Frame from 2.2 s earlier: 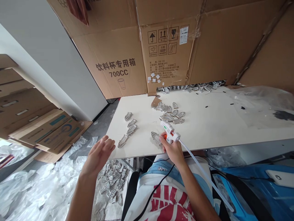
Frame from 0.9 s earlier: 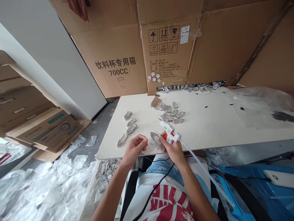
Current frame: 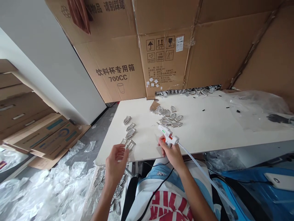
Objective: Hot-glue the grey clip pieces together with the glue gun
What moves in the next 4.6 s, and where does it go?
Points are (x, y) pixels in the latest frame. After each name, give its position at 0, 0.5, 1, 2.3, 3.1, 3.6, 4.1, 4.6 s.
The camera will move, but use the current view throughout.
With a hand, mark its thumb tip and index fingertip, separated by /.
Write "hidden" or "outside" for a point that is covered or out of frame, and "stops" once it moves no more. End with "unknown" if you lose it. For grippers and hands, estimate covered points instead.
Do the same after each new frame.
white hot glue gun: (168, 135) (190, 126) (190, 123) (176, 120) (176, 123) stops
grey clip piece: (130, 146) (129, 143) (125, 139) stops
grey clip piece: hidden hidden hidden (157, 113) (158, 115) (159, 113) (164, 115) (165, 114)
left hand: (130, 149)/(125, 147) (130, 147)/(126, 144) (152, 132)/(151, 129) (158, 115)/(157, 112) (159, 116)/(157, 115) (161, 112)/(159, 111) (167, 116)/(163, 112) (167, 115)/(163, 112)
right hand: (160, 139)/(160, 141) (179, 127)/(182, 130) (180, 124)/(180, 128) (169, 121)/(169, 126) (168, 125)/(169, 128) stops

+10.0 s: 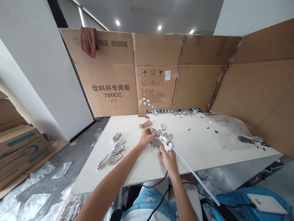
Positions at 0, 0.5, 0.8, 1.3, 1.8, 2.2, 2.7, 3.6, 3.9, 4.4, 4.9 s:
grey clip piece: (154, 131) (154, 132) (154, 132) (153, 131) (153, 131) (151, 131) (141, 125) (135, 133) stops
grey clip piece: hidden hidden hidden hidden hidden hidden (146, 134) (146, 134) (148, 135) (150, 135) (151, 130)
left hand: (158, 133)/(153, 131) (157, 133)/(153, 131) (158, 133)/(153, 131) (157, 132)/(152, 130) (157, 132)/(152, 130) (156, 132)/(151, 130) (143, 125)/(137, 124) (144, 134)/(147, 132) (147, 137)/(150, 136) (150, 136)/(151, 135) (154, 131)/(151, 129)

